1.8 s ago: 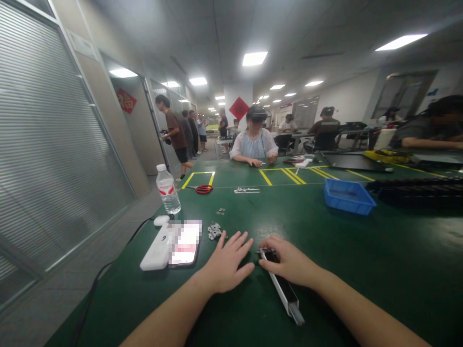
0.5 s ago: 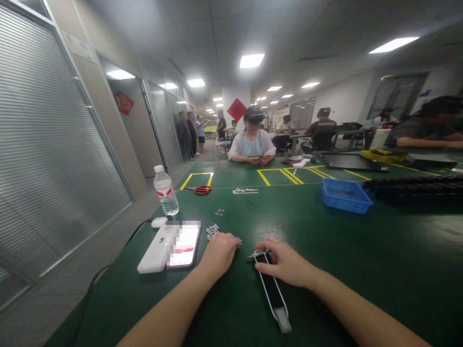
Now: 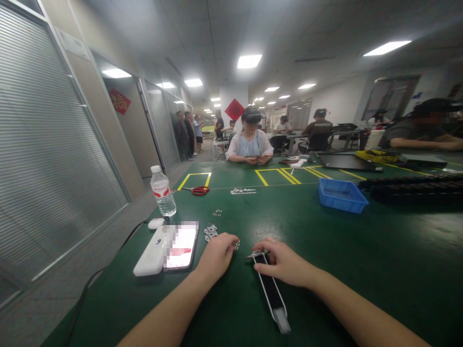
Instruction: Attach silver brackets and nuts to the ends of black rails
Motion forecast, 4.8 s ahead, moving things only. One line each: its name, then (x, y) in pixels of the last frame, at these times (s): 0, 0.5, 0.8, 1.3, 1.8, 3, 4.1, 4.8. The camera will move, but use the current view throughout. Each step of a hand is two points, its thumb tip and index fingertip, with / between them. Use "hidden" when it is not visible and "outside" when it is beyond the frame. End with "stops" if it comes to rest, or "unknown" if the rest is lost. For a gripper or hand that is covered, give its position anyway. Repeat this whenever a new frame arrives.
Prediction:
left hand: (231, 247)/(240, 244) (237, 253)/(246, 249) (241, 259)/(249, 256) (241, 259)/(250, 257) (242, 260)/(250, 257) (243, 259)/(249, 258) (240, 254)/(246, 253) (245, 262)/(249, 259)

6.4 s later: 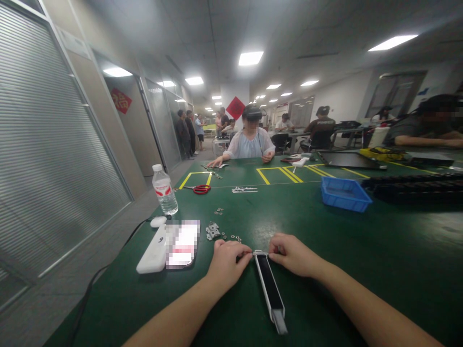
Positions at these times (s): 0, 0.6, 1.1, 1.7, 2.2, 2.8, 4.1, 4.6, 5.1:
small silver ring fastener: hidden hidden hidden hidden hidden hidden (248, 247) (256, 253) (245, 252)
left hand: (251, 255)/(254, 257) (249, 257)/(250, 255) (250, 257)/(250, 257) (250, 260)/(251, 258) (248, 261)/(250, 258) (230, 250)/(240, 241) (245, 248)/(248, 254) (255, 255)/(257, 261) (242, 253)/(245, 255)
right hand: (272, 255)/(273, 259) (271, 256)/(271, 259) (271, 256)/(271, 259) (269, 256)/(271, 260) (268, 257)/(269, 261) (268, 261)/(262, 257) (262, 256)/(255, 249) (260, 256)/(255, 256) (267, 256)/(264, 257)

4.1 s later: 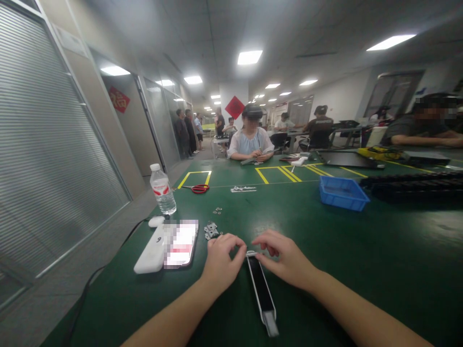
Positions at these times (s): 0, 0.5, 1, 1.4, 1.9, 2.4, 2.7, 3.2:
small silver ring fastener: (245, 247) (253, 253) (243, 251) (243, 255) stops
left hand: (243, 248)/(245, 254) (252, 255)/(254, 261) (240, 252)/(243, 254) (241, 257)/(244, 259) stops
right hand: (260, 255)/(252, 249) (257, 255)/(253, 256) (265, 255)/(262, 256) stops

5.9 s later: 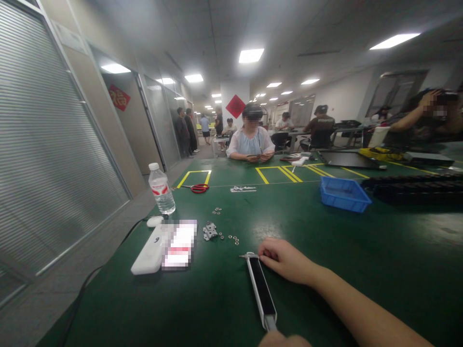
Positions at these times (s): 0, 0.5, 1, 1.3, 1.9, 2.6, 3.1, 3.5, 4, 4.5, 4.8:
small silver ring fastener: hidden hidden hidden (251, 247) (255, 260) (256, 262) (257, 267) (258, 269) (254, 266) hidden hidden
right hand: (263, 258)/(262, 262) (263, 258)/(262, 261) (262, 258)/(262, 260) (256, 251)/(253, 255) (254, 265)/(255, 274) (256, 265)/(260, 275) (260, 271)/(265, 273) (259, 269)/(264, 273) (260, 272)/(258, 269) (265, 259)/(262, 259) (264, 260)/(262, 261)

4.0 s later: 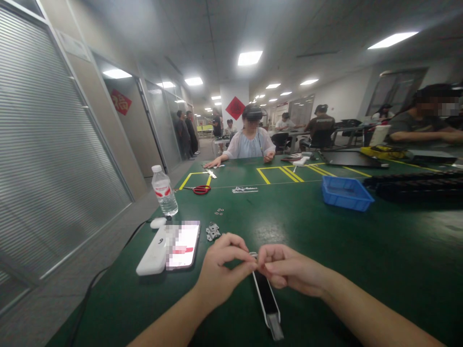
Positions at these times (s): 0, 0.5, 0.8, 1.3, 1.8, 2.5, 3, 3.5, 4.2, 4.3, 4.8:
left hand: (253, 259)/(253, 263) (227, 245)/(231, 234) (227, 244)/(230, 232) (229, 248)/(234, 248) (229, 250)/(233, 258) (228, 250)/(239, 249) (233, 257)/(239, 257) (240, 265)/(243, 265) (239, 258)/(243, 261) stops
right hand: (264, 270)/(262, 268) (268, 258)/(265, 259) stops

